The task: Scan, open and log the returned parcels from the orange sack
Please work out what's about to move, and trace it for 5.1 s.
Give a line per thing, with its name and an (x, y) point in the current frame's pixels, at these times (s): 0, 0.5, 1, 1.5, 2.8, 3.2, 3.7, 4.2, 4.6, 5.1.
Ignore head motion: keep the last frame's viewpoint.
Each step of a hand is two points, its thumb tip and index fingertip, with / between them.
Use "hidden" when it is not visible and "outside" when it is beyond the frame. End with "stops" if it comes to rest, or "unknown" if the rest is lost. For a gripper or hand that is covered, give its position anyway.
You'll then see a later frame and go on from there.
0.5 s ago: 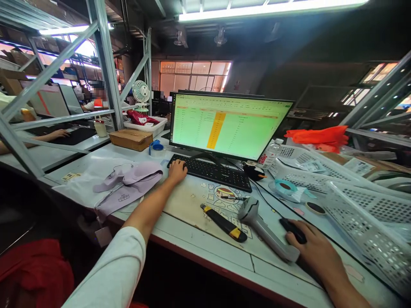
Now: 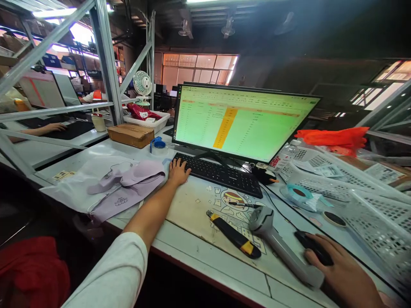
right hand: (307, 246)/(305, 234) (308, 244)/(307, 234) (312, 243)/(309, 232) (312, 244)/(308, 232) (309, 244)/(306, 234) (309, 244)/(306, 234) (308, 244)/(305, 233) (308, 245)/(307, 233) (309, 245)/(309, 233) (327, 230)/(328, 222)

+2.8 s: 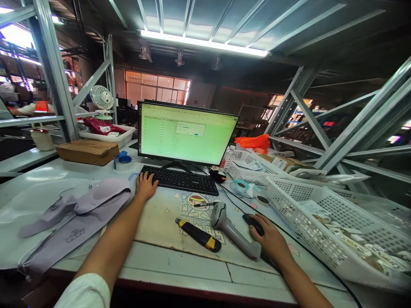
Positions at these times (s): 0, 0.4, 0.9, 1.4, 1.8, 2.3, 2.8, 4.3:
right hand: (251, 224)/(248, 216) (250, 224)/(248, 217) (250, 224)/(248, 216) (250, 225)/(249, 216) (250, 225)/(249, 215) (256, 210)/(256, 203) (175, 178)/(174, 174) (229, 203)/(228, 197)

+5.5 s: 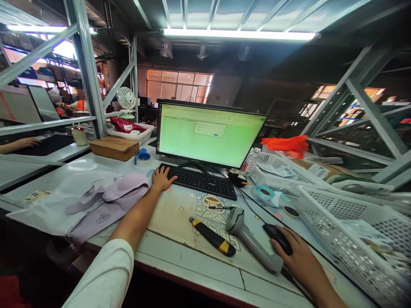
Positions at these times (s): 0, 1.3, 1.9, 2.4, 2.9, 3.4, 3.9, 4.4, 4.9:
black computer mouse: (279, 239) (280, 242) (279, 241) (287, 234) (277, 231) stops
right hand: (272, 239)/(274, 226) (274, 239)/(270, 226) (274, 239)/(269, 227) (280, 232)/(279, 220) (273, 230)/(273, 221) stops

